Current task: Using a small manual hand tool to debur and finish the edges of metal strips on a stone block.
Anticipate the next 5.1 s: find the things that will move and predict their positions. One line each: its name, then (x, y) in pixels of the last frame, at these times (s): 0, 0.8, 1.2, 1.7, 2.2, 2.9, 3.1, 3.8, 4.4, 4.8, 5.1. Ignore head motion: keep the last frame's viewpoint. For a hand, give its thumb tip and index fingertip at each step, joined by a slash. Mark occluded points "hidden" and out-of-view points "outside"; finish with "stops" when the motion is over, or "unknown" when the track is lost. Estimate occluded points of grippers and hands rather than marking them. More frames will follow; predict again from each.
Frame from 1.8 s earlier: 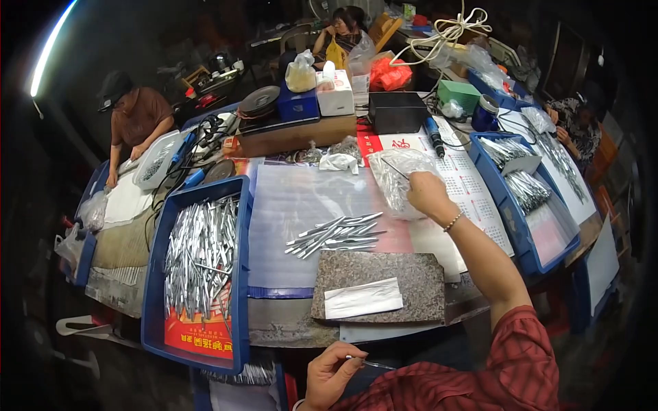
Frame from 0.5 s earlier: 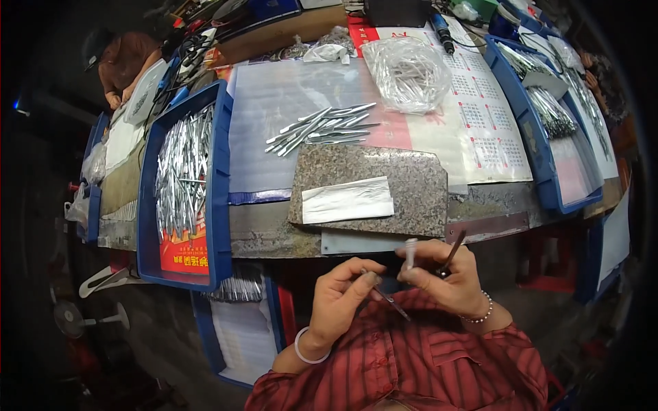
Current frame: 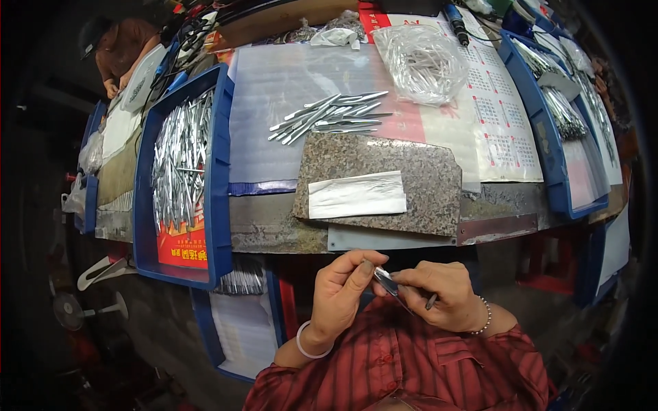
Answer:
dark-handled screwdriver: (432, 301) (412, 329) (443, 255) (457, 246) (403, 229) (354, 207) (390, 235) (461, 221) (422, 254) (411, 267) (394, 264)
flat silver metal strip: (385, 279) (378, 279) (376, 246) (360, 209) (356, 208) (331, 211) (338, 213) (346, 211) (355, 285) (346, 293) (308, 298)
left hand: (365, 265)/(382, 255) (363, 269)/(375, 264) (349, 246)/(350, 237) (339, 216)/(339, 206) (336, 217)/(338, 207) (318, 217)/(320, 206) (320, 218)/(319, 207) (307, 223)/(306, 218) (323, 294)/(318, 291) (317, 300)/(312, 298) (279, 310)/(276, 309)
right hand: (404, 293)/(396, 278) (395, 297)/(385, 283) (415, 263)/(418, 241) (393, 225)/(397, 204) (421, 251)/(388, 213) (316, 218)/(328, 207) (322, 228)/(325, 206) (448, 206)/(426, 201) (388, 272)/(385, 269) (379, 284)/(374, 280) (371, 281)/(367, 277)

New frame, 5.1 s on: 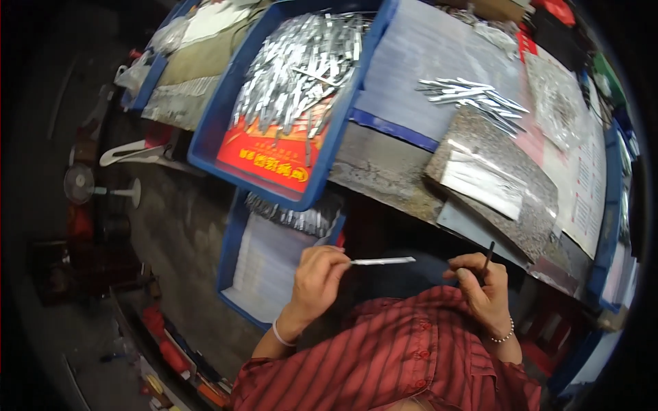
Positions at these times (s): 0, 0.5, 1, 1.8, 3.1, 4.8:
dark-handled screwdriver: (486, 263) (450, 278) (426, 292) (480, 280) (544, 98) (548, 280)
flat silver metal strip: hidden hidden hidden hidden (452, 268) (482, 306)
left hand: (342, 262)/(341, 259) (263, 219)/(262, 218) outside (469, 86)/(474, 73) (438, 262)/(438, 254) (485, 272)/(491, 272)
right hand: (459, 271)/(454, 265) (432, 282)/(430, 275) (424, 294)/(419, 285) (472, 291)/(469, 280) (549, 121)/(547, 117) (510, 287)/(511, 276)

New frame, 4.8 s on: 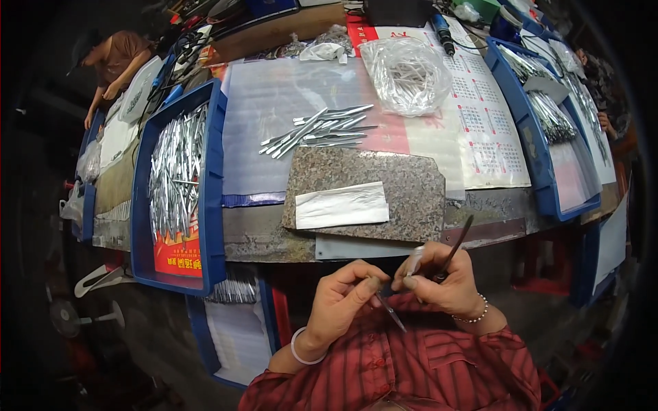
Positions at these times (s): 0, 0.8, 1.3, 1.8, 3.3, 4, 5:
dark-handled screwdriver: (451, 255) (414, 312) (391, 324) (403, 322) (384, 230) (327, 232) (433, 235)
flat silver metal strip: (389, 310) (368, 282) (362, 284) (366, 277) (341, 221) hidden (355, 264)
left hand: (374, 281)/(385, 277) (346, 262)/(362, 257) (348, 266)/(359, 263) (343, 269)/(350, 261) (327, 226)/(327, 216) (310, 226)/(312, 216) (314, 270)/(312, 266)
right hand: (405, 283)/(401, 273) (390, 293)/(377, 279) (376, 303)/(365, 287) (389, 289)/(378, 278) (345, 232)/(351, 218) (298, 230)/(319, 218) (403, 252)/(393, 244)

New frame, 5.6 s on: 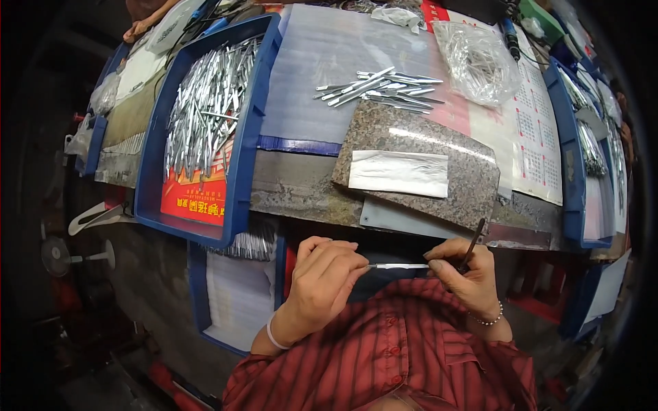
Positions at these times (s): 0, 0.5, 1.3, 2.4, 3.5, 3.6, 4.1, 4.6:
dark-handled screwdriver: (468, 254) (439, 258) (390, 255) (357, 273) (406, 278) (422, 262) (381, 270) (382, 251)
flat silver metal strip: (398, 266) (369, 270) (333, 274) hidden hidden hidden hidden hidden
left hand: (361, 267)/(361, 264) (339, 272)/(337, 266) (307, 275)/(301, 271) (244, 269)/(242, 265) (362, 84)/(359, 81) (376, 74)/(377, 71) (438, 118)/(467, 92) (382, 85)/(374, 70)
right hand: (431, 265)/(429, 257) (403, 271)/(402, 264) (365, 270)/(364, 265) (355, 285)/(355, 278) (400, 285)/(399, 276) (398, 278)/(395, 265) (341, 305)/(338, 259) (350, 276)/(349, 234)

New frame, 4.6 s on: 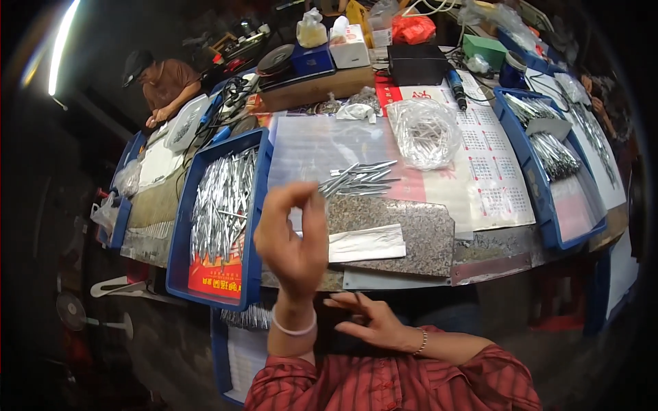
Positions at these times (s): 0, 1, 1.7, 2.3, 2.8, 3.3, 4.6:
dark-handled screwdriver: (361, 308) (409, 327) (414, 130) (411, 129) (449, 130) (456, 268) (409, 336)
flat silver metal strip: hidden (330, 170) (354, 308) (350, 312) (356, 314) (400, 292) (376, 308)
left hand: (312, 199)/(305, 191) (323, 179)/(320, 178) (335, 313)/(337, 307) (335, 309)/(343, 307) (342, 308)/(346, 302) (384, 297)/(386, 287) (363, 296)/(375, 287)
right hand: (337, 330)/(332, 299) (393, 336)/(388, 326) (419, 146)/(419, 142) (421, 147)/(420, 144) (451, 159)/(445, 155) (427, 296)/(415, 281) (393, 327)/(381, 309)

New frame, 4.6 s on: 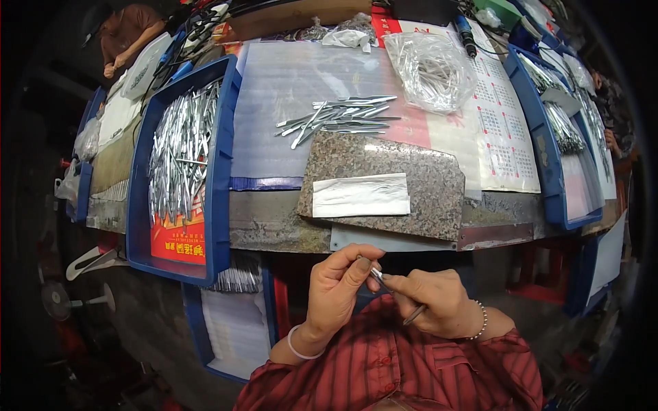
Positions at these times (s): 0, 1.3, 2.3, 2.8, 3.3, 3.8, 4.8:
dark-handled screwdriver: (417, 311) (447, 213) (445, 235) (351, 222) (398, 219) (455, 232) (437, 254)
flat silver metal strip: (378, 276) (362, 211) (364, 213) (356, 211) (348, 210) (358, 209) (368, 283)
left hand: (364, 263)/(378, 250) (340, 215)/(342, 204) (342, 218)/(344, 207) (325, 216)/(325, 207) (325, 213)/(325, 205) (324, 211)/(324, 206) (336, 289)/(331, 285)
right hand: (397, 299)/(385, 279) (435, 215)/(413, 197) (385, 222)/(385, 208) (324, 228)/(340, 207) (353, 208)/(353, 195) (411, 210)/(403, 203) (402, 272)/(398, 268)

